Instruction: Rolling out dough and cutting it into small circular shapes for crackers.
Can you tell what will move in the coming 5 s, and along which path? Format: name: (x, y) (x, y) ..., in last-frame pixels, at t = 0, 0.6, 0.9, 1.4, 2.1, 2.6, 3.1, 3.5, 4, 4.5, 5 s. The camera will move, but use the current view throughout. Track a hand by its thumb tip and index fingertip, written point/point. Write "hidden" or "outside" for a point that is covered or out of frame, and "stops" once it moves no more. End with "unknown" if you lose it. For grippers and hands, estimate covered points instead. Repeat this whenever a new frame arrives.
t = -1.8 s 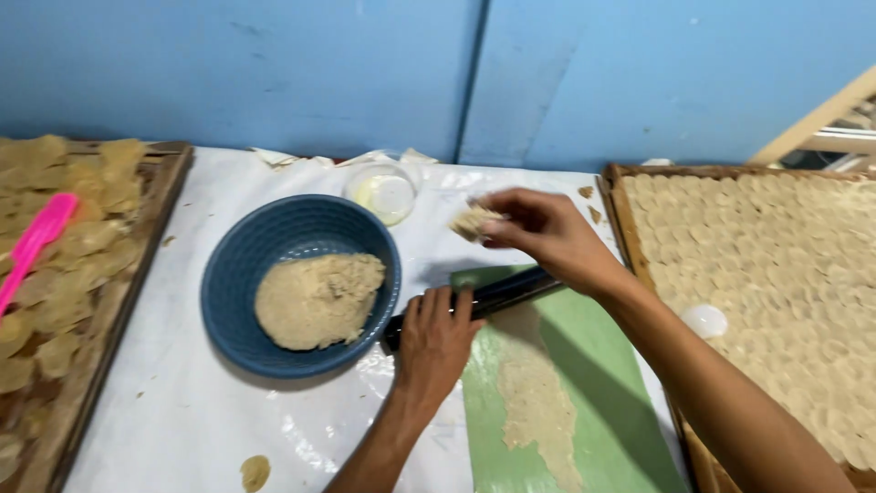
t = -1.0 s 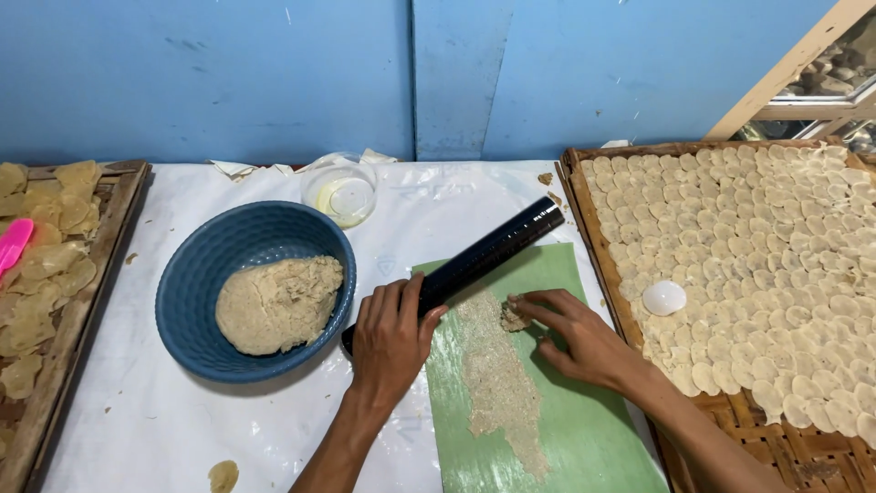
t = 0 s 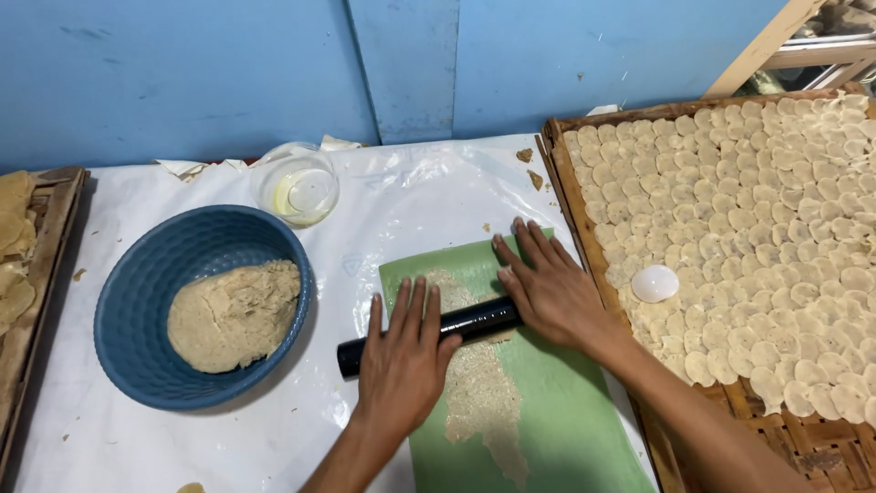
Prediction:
black rolling pin: (458, 326) (458, 334) (458, 345) (468, 350) (445, 311) (450, 328) (454, 352) (458, 323) (472, 363) (478, 432) (458, 308)
green plastic mat: (504, 370) (504, 370) (504, 370) (508, 374) (460, 362) stops
thin sheet of dough: (479, 377) (479, 377) (479, 377) (483, 375) (444, 349) stops
left hand: (457, 334)/(430, 289) (451, 364)/(441, 315) (425, 413)/(451, 353) (443, 371)/(441, 329) (433, 322)/(421, 279) (440, 351)/(410, 298) (408, 368)/(432, 328) (441, 309)/(414, 267) (454, 408)/(425, 347) (454, 459)/(451, 412) (436, 326)/(420, 282)
right hand: (499, 275)/(498, 234) (511, 305)/(517, 254) (525, 349)/(524, 297) outside/(513, 460) (475, 299)/(474, 259) (496, 314)/(504, 264) (524, 310)/(523, 272) (490, 255)/(505, 219) (527, 363)/(527, 307) (560, 428)/(555, 399) (484, 255)/(495, 233)

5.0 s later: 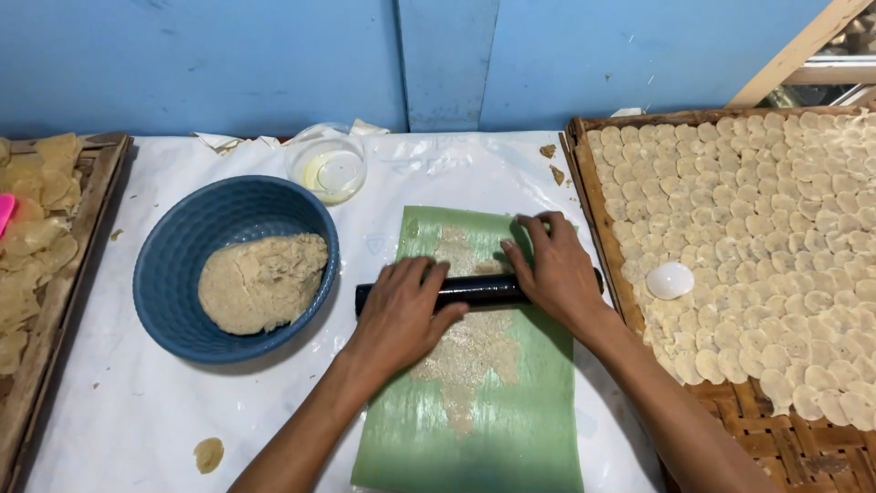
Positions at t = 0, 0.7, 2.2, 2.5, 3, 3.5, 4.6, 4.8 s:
black rolling pin: (479, 290) (490, 339) (481, 343) (493, 377) (475, 370) (459, 305) (478, 318) (484, 318)
left hand: (457, 305)/(444, 262) (475, 405)/(458, 344) (482, 405)/(456, 343) (478, 434)/(471, 382) (462, 392)/(457, 347) (460, 334)/(442, 289) (485, 352)/(437, 302) (480, 358)/(439, 308)
right hand: (509, 241)/(520, 220) (539, 373)/(542, 316) (515, 361)/(516, 304) (555, 378)/(555, 331) (532, 234)/(526, 201) (459, 242)/(454, 209) (494, 270)/(482, 231) (503, 266)/(494, 232)

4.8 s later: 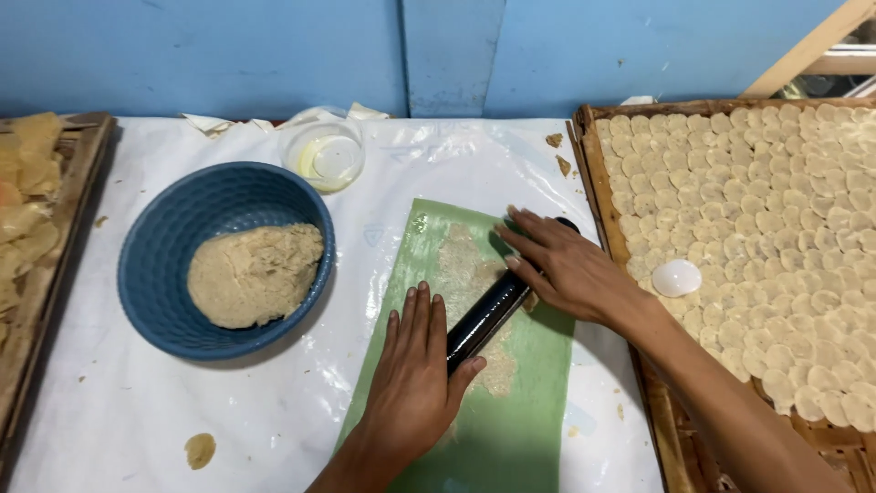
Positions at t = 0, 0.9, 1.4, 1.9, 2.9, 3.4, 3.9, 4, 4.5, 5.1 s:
black rolling pin: (485, 316) (512, 333) (442, 326) (460, 292) (468, 369) (430, 333) (407, 309) (409, 308) (435, 312) (443, 298)
thin sheet of dough: (471, 308) (471, 308) (468, 346) (459, 345) stops
left hand: (481, 358)/(438, 305) (468, 367)/(479, 317) (388, 369)/(394, 308) (436, 310)/(435, 271) (467, 394)/(465, 345) (441, 347)/(426, 310) (418, 329)/(397, 290) (417, 329)/(397, 290) (445, 327)/(434, 292) (466, 309)/(431, 257)
right hand: (506, 262)/(497, 226) (597, 254)/(574, 214) (542, 234)/(540, 224) (524, 242)/(523, 211) (575, 404)/(569, 372) (574, 338)/(576, 317) (518, 306)/(525, 294) (513, 293)/(520, 281) (564, 255)/(564, 236) (505, 252)/(508, 207)

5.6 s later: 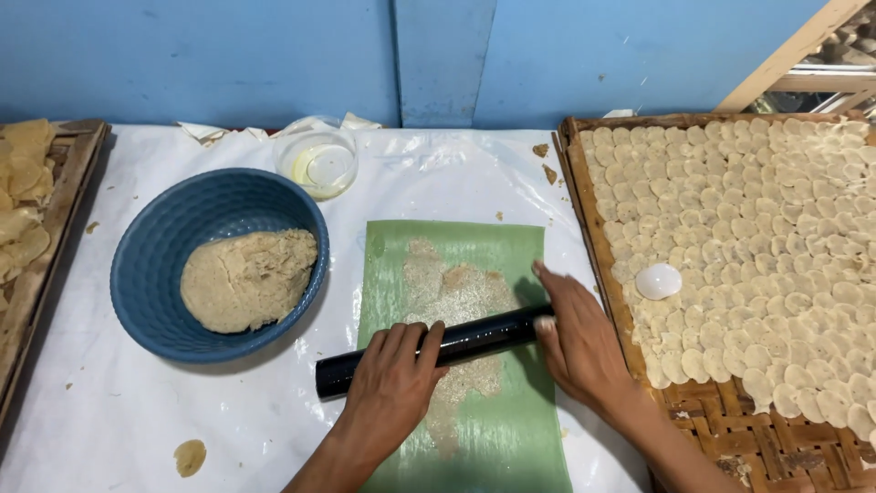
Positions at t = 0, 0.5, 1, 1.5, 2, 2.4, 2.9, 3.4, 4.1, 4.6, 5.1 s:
black rolling pin: (449, 346) (448, 306) (464, 366) (442, 339) (453, 332) (494, 380) (454, 309) (469, 353) (458, 278) (456, 289) (462, 262)
left hand: (443, 361)/(437, 323) (443, 288)/(416, 253) (453, 409)/(449, 366) (443, 360)/(429, 330) (461, 371)/(428, 338) (479, 435)/(463, 389) (437, 329)/(422, 287) (443, 388)/(434, 340) (434, 289)/(425, 250) (436, 314)/(413, 262) (453, 244)/(425, 207)
right hand: (537, 316)/(537, 265) (490, 256)/(501, 215) (554, 397)/(550, 345) (502, 310)/(498, 276) (451, 304)/(438, 260) (565, 377)/(553, 333) (487, 255)/(497, 215) (524, 365)/(515, 315) (484, 282)/(488, 242) (480, 309)/(489, 257) (487, 243)/(497, 209)

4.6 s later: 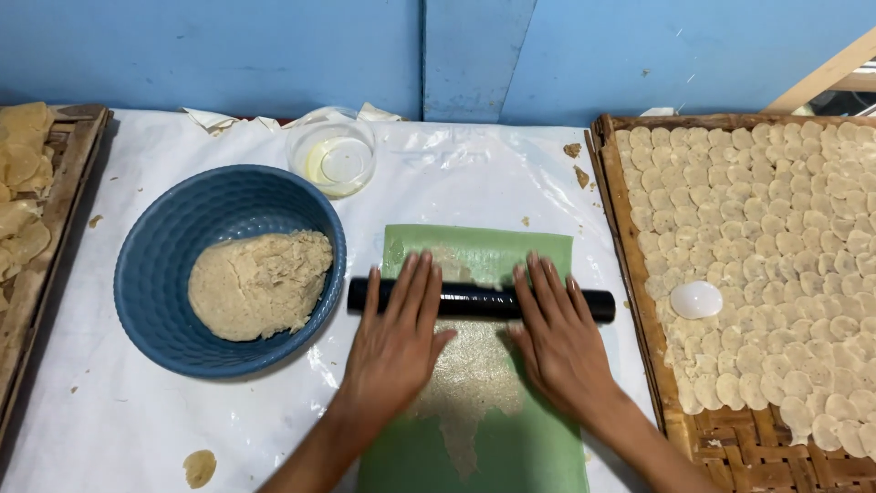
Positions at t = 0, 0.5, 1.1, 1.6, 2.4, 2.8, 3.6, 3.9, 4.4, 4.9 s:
black rolling pin: (480, 301) (486, 269) (498, 230) (484, 291) (479, 268) (481, 252) (480, 274) (476, 322) (472, 292) (471, 327)
left hand: (457, 327)/(435, 269) (479, 251)/(449, 206) (462, 253)/(466, 214) (467, 292)/(445, 243) (466, 224)/(439, 187) (452, 273)/(457, 229) (466, 243)/(447, 205) (457, 330)/(439, 273) (459, 286)/(432, 235) (466, 385)/(452, 329)
right hand: (505, 324)/(518, 267) (515, 250)/(527, 212) (548, 182)/(549, 162) (503, 298)/(507, 248) (499, 229)/(505, 196) (525, 181)/(522, 165) (514, 247)/(515, 211) (511, 343)/(514, 282) (504, 291)/(513, 240) (505, 336)/(520, 278)

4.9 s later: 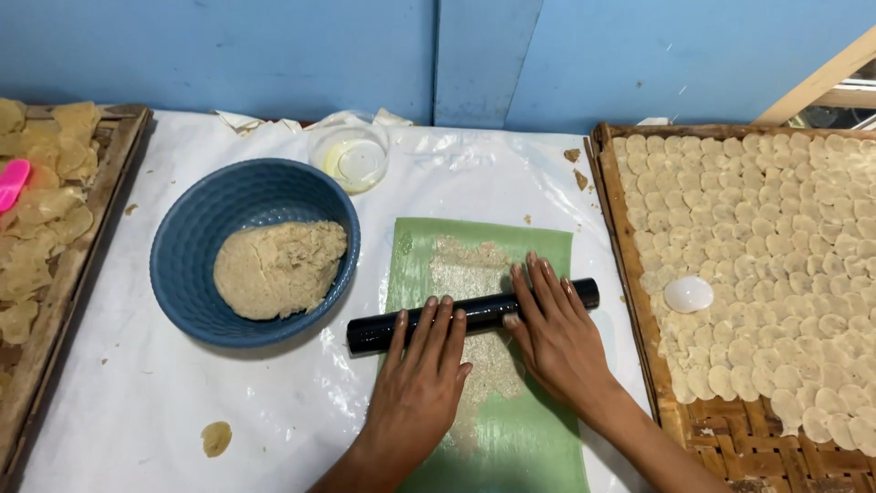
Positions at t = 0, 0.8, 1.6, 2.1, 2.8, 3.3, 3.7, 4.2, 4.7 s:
black rolling pin: (474, 314) (469, 275) (452, 296) (449, 292) (449, 296) (444, 269) (436, 271) (426, 265) (426, 261)
small pinch of dough: hidden hidden hidden hidden (385, 197) (549, 262) (517, 290) stops
left hand: (470, 367)/(456, 315) (459, 296)/(450, 251) (436, 315)/(439, 283) (436, 312)/(436, 285) (435, 319)/(432, 289) (434, 304)/(415, 277) (428, 305)/(407, 280) (418, 300)/(397, 282) (416, 302)/(390, 284)
right hand: (506, 322)/(518, 268) (499, 229)/(498, 211) (332, 233)/(341, 224) (339, 248)/(355, 225) (381, 217)/(386, 197) (553, 280)/(552, 258) (526, 300)/(523, 290) (518, 301)/(508, 291) (529, 233)/(511, 221)

